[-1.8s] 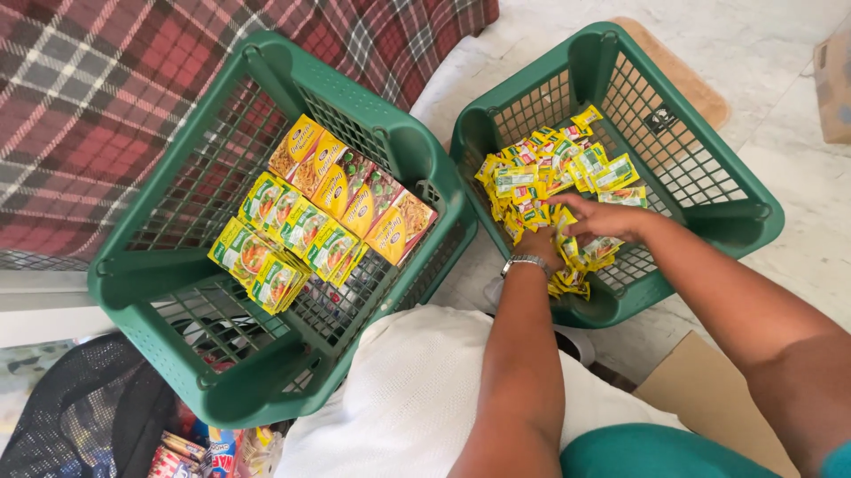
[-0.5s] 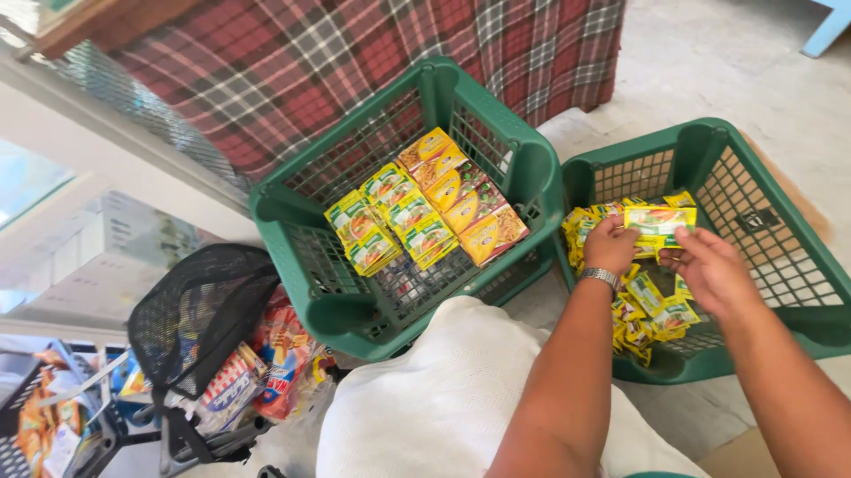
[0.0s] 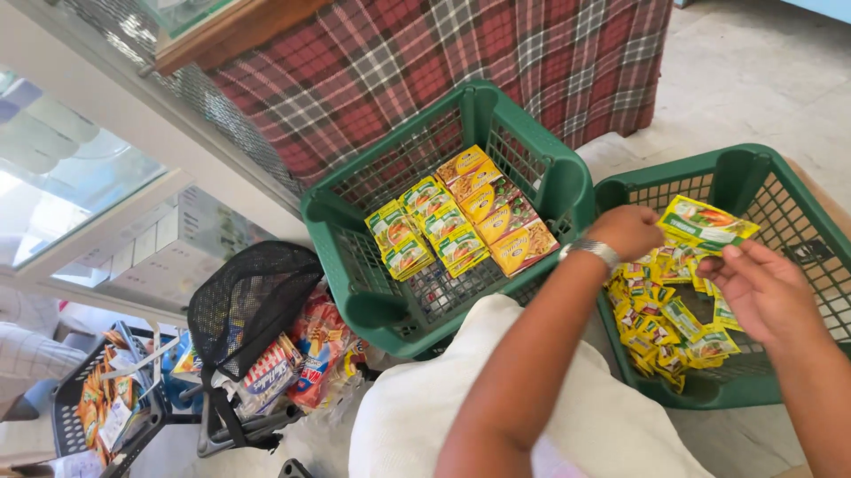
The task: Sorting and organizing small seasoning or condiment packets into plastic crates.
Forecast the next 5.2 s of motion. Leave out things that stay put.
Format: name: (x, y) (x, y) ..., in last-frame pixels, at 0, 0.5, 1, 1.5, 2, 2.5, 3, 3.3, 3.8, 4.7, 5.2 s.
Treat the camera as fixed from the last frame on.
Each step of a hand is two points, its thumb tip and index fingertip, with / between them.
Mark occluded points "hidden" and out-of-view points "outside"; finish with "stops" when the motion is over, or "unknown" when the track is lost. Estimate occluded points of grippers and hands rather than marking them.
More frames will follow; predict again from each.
yellow and green seasoning packet: (706, 226) (524, 220) (403, 189) (368, 208) (372, 214) (370, 218) (366, 217) (376, 211) stops
pile of small yellow sachets: (662, 308) (662, 308) (662, 308) (662, 308) (662, 308) (662, 308) (662, 308) (662, 308) (662, 308) (632, 259) (642, 273)
left hand: (663, 234)/(656, 230) (483, 245)/(483, 235) (375, 216)/(374, 209) (346, 232)/(347, 223) (347, 236)/(353, 230) (348, 241)/(358, 236) (362, 226)/(361, 220) (395, 208)/(395, 199) (473, 214)/(476, 199) (626, 316)/(621, 300) (636, 312)/(635, 292)
right hand: (730, 251)/(716, 237) (544, 244)/(551, 221) (404, 203)/(399, 191) (363, 214)/(350, 199) (388, 225)/(367, 214) (389, 230)/(368, 220) (378, 217)/(349, 205) (377, 166)/(353, 149) (604, 239)/(601, 215) (682, 282)/(704, 249) (665, 266)/(692, 229)

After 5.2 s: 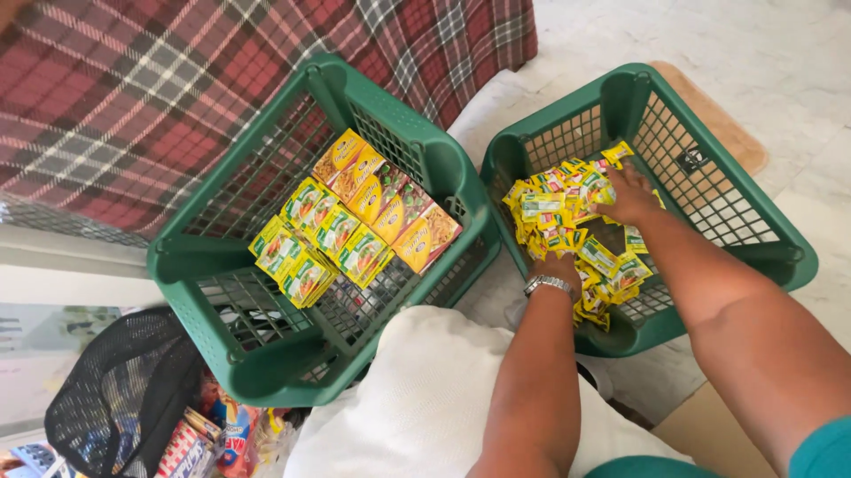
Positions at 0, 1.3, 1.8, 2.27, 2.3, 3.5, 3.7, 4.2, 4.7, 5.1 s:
yellow and green seasoning packet: hidden hidden (605, 251) (605, 230) (605, 228) (598, 191) (543, 207) (335, 236) (122, 234) (153, 245)
pile of small yellow sachets: (572, 226) (558, 226) (565, 246) stops
left hand: (576, 281)/(570, 257) (585, 265)/(563, 229) (573, 256)/(572, 251) (583, 232)/(572, 222) (585, 231)/(573, 220) (574, 207)/(565, 181) (514, 235)/(501, 205) (301, 271)/(293, 239) (114, 286)/(99, 271) (144, 280)/(131, 270)
right hand: (592, 213)/(610, 165) (581, 272)/(566, 244) (602, 270)/(597, 254) (606, 245)/(602, 228) (607, 244)/(603, 228) (625, 204)/(619, 203) (579, 219)/(580, 213) (382, 247)/(375, 230) (171, 212)/(160, 194) (189, 228)/(186, 214)

